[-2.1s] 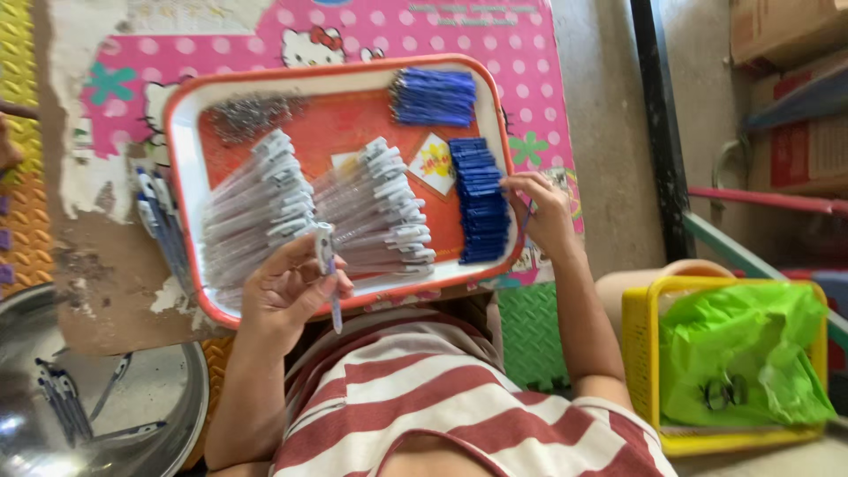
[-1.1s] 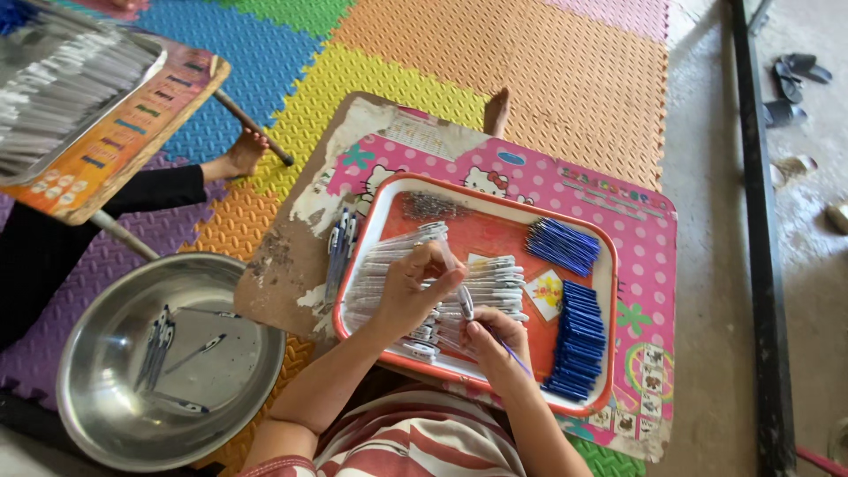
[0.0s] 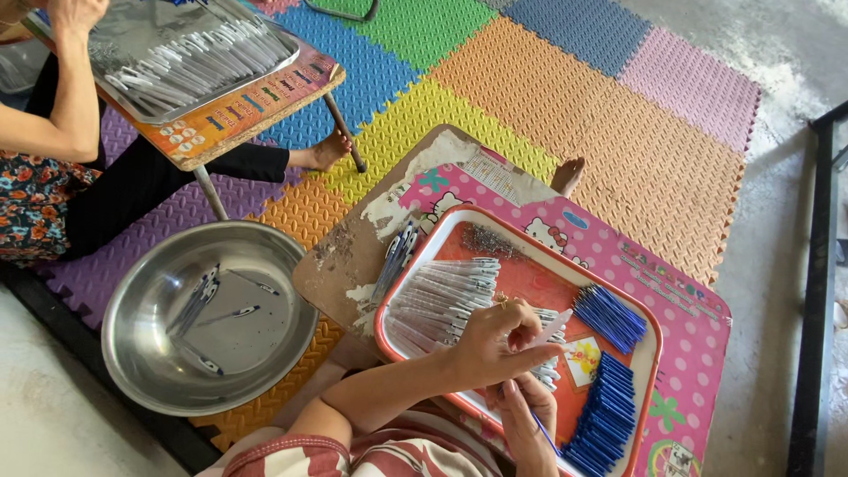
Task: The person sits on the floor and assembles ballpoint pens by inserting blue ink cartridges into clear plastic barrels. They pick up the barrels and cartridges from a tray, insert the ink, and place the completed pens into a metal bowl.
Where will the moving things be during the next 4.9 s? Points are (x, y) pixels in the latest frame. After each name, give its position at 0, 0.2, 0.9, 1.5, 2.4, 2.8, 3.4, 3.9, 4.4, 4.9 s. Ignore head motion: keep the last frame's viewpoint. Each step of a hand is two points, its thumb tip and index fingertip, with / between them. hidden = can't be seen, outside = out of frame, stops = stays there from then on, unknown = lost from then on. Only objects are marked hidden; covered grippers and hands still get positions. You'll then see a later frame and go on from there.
blue ink cartridge: (543, 429) (547, 427) (546, 433) (543, 432) (573, 426) (579, 407) (588, 377) (595, 354) (562, 421) (565, 420)
clear pen with white clip: (541, 339) (541, 342) (534, 340) (513, 333) (477, 253) (496, 220) (501, 208) (513, 285) (514, 367) hidden
left hand: (556, 355)/(530, 342) (557, 359)/(529, 345) (552, 361)/(524, 340) (524, 344)/(521, 336) (477, 262)/(494, 274) (483, 233)/(483, 231) (494, 218)/(500, 221) (519, 297)/(523, 286) (350, 236)/(349, 223) (385, 270)/(392, 253)
right hand: (510, 381)/(492, 377) (516, 378)/(500, 381) (513, 381)/(497, 379) (524, 380)/(516, 362) (559, 383)/(554, 372) (649, 387)/(650, 372) (602, 313)/(605, 309) (567, 316)/(565, 303) (550, 379)/(547, 367) (557, 385)/(553, 356)

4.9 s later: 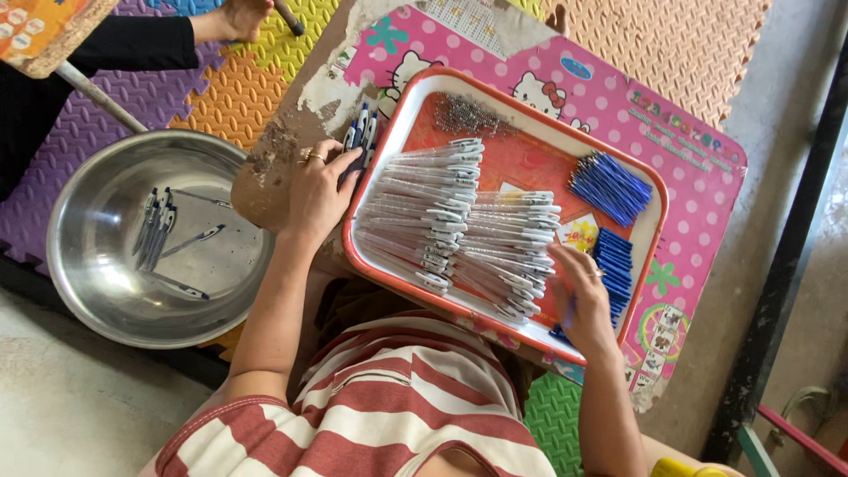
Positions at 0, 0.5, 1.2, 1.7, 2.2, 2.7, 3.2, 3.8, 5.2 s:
blue ink cartridge: (570, 311) (677, 380) (615, 359) (614, 367) (602, 360) (604, 358) (634, 362) (608, 350) (654, 352)
clear pen with white clip: hidden hidden (353, 141) (353, 141) (353, 141) (353, 141) (352, 147) (562, 308) (584, 314)
dark blue pen plunger: hidden hidden hidden hidden hidden hidden hidden (529, 235) (564, 249)
left hand: (352, 171)/(356, 149) (359, 178)/(372, 153) (339, 181)/(353, 134) (362, 169)/(357, 150) (365, 170)/(382, 141) (363, 152)/(356, 133) (356, 158)/(360, 132) (505, 300)/(523, 250) (524, 316)/(546, 269)
right hand: (561, 277)/(556, 247) (725, 411)/(665, 341) (635, 354)/(587, 315) (630, 355)/(582, 317) (613, 346)/(569, 312) (628, 354)/(579, 315) (593, 338)/(599, 339) (538, 316)/(560, 325) (648, 317)/(616, 277)

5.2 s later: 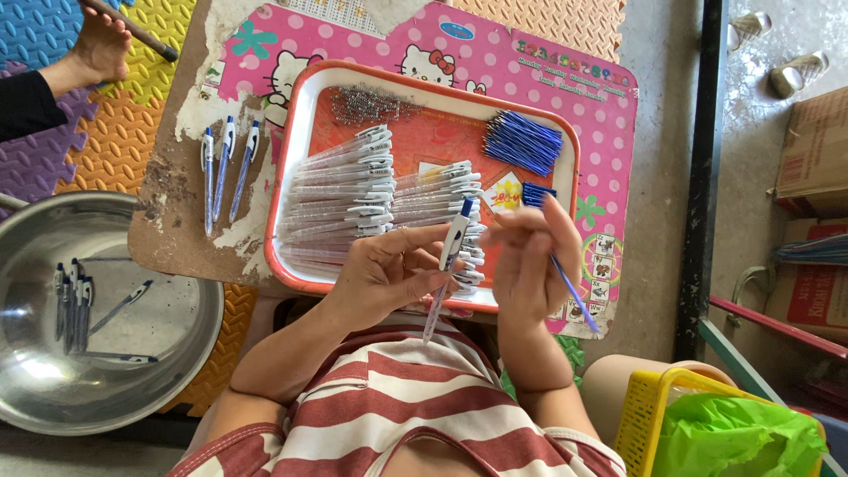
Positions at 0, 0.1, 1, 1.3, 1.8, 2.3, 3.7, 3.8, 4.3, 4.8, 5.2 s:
blue ink cartridge: (567, 282) (542, 260) (663, 231) (612, 264) (581, 280) (520, 272) (488, 297) (488, 300) (545, 205) (543, 160) (533, 192)
clear pen with white clip: (448, 269) (456, 271) (483, 288) (483, 275) (486, 272) (461, 250) (413, 235) (422, 256) (389, 97) (399, 41) (444, 139)
dark blue pen plunger: (466, 208) (474, 216) (610, 179) (573, 210) (548, 237) hidden hidden hidden hidden hidden hidden
blue ink cartridge: hidden hidden (487, 241) (458, 244) (459, 244) hidden (436, 258) (448, 263) (488, 192) (517, 138) hidden
left hand: (447, 284)/(456, 232) (452, 285)/(463, 236) (445, 299)/(466, 264) (433, 289)/(450, 252) (436, 288)/(451, 252) (435, 259)/(455, 241) (410, 240)/(416, 231) (425, 262)/(426, 252) (385, 118)/(383, 112) (384, 60)/(394, 69) (436, 151)/(440, 142)
right hand: (554, 252)/(519, 222) (537, 231)/(493, 198) (651, 167)/(622, 162) (587, 221)/(590, 213) (563, 247)/(565, 240) (474, 252)/(469, 240) (459, 258)/(458, 254) (461, 261)/(459, 256) (525, 185)/(526, 182) (533, 146)/(533, 137) (504, 159)/(498, 147)

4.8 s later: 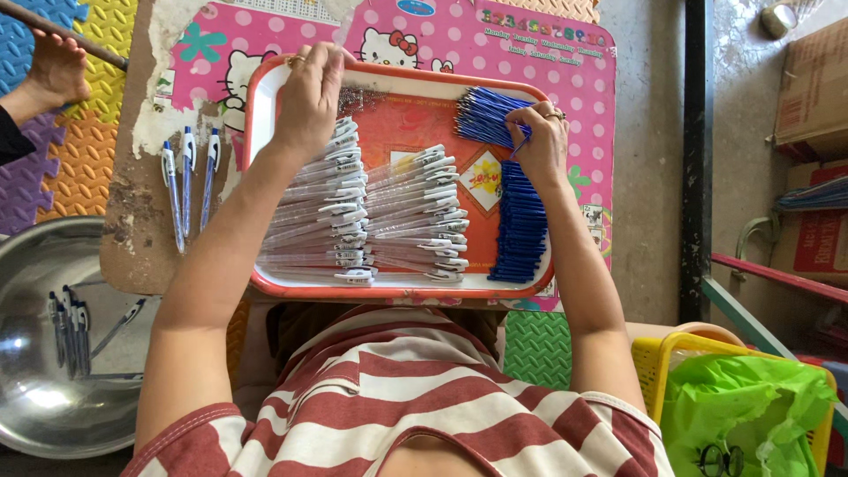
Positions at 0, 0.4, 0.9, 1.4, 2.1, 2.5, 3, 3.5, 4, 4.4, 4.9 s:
blue ink cartridge: (522, 139) (505, 179) (489, 292) (508, 322) (513, 286) (468, 333) (508, 325) (505, 318) (506, 315) (460, 319) (513, 237)
clear pen with white clip: (341, 37) (386, 143) (406, 259) (387, 284) (387, 284) (387, 284) (387, 284) (387, 284) (387, 284) hidden hidden
clear pen with white clip: (174, 195) (174, 195) (174, 195) (170, 186) (339, 368) (379, 340) (417, 306) (418, 304) (420, 304) (384, 312) (377, 252)
left hand: (336, 56)/(350, 63) (398, 148)/(400, 139) (218, 189)/(192, 157) (203, 196)/(190, 185) (337, 354)/(357, 354) (369, 356)/(377, 341) (337, 259)/(334, 240) (353, 273)/(353, 259) (324, 325)/(330, 315) (385, 326)/(391, 301) (386, 267)/(386, 227)
right hand: (510, 125)/(508, 116) (471, 147)/(464, 136) (452, 267)/(447, 254) (493, 288)/(459, 276) (484, 292)/(488, 289) (424, 322)/(416, 315) (468, 292)/(454, 295) (465, 290)/(449, 288) (464, 286)/(447, 285) (406, 308)/(394, 293) (485, 246)/(492, 240)

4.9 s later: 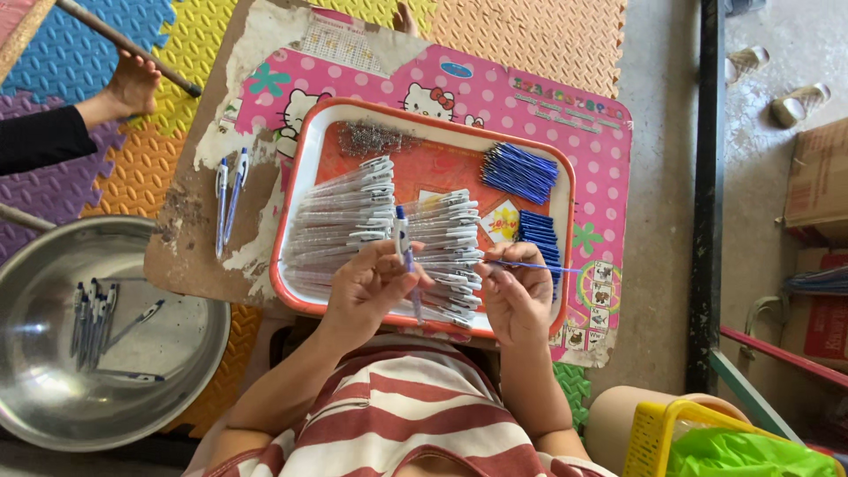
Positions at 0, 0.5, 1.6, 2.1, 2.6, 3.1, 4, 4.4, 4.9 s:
blue ink cartridge: (533, 266) (518, 281) (516, 304) (525, 271) (612, 257) (590, 317) (517, 288) (478, 291) (480, 284)
clear pen with white clip: (408, 262) (443, 268) (448, 276) (455, 290) (444, 312) (416, 298) (429, 293) (396, 220) (376, 193)
dark blue pen plunger: (400, 213) (449, 230) (457, 238) (478, 249) (553, 217) (546, 277) hidden hidden hidden
left hand: (415, 277)/(419, 241) (451, 297)/(448, 258) (455, 301)/(447, 262) (459, 311)/(469, 281) (445, 319)/(461, 296) (421, 305)/(432, 279) (393, 281)/(444, 272) (406, 229)/(411, 219) (372, 198)/(386, 186)
right hand: (506, 272)/(513, 267) (462, 283)/(481, 280) (468, 282)/(481, 288) (476, 249)/(477, 252) (592, 197)/(564, 201) (568, 282)/(567, 280) (476, 261)/(464, 257) (449, 277)/(447, 268) (456, 272)/(453, 266)

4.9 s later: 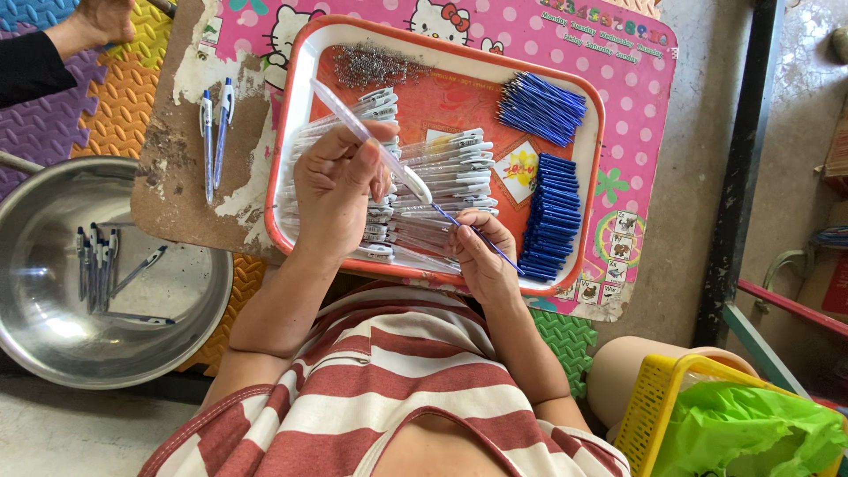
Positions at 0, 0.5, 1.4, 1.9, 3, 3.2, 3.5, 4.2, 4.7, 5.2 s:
blue ink cartridge: (488, 244) (515, 280) (570, 135) (501, 246) (538, 303) (546, 290) (533, 274) (500, 268) (518, 246) (521, 227)
clear pen with white clip: (372, 142) (422, 222) (377, 12) (431, 185) (441, 258) (441, 258) (441, 258) hidden hidden hidden
clear pen with white clip: (223, 133) (223, 133) (223, 133) (223, 133) (239, 119) (249, 118) (320, 204) (410, 240) (426, 248) (436, 252)
blue ink cartridge: (441, 212) (452, 234) (538, 105) hidden hidden hidden hidden hidden hidden hidden
left hand: (366, 148)/(382, 134) (431, 236)/(436, 217) (375, 31)/(395, 34) (442, 198)/(445, 180) (248, 125)/(227, 124) (258, 133)/(246, 132) (323, 213)/(325, 182) (412, 263)/(415, 230) (422, 272)/(422, 229) (440, 278)/(436, 234)
right hand: (462, 231)/(459, 224) (477, 239)/(477, 234) (553, 111)/(556, 102) (458, 210)/(455, 194) (507, 274)/(497, 282) (502, 273)/(510, 272) (487, 275)/(506, 271) (424, 256)/(448, 259) (449, 252)/(475, 247) (458, 246)/(487, 236)

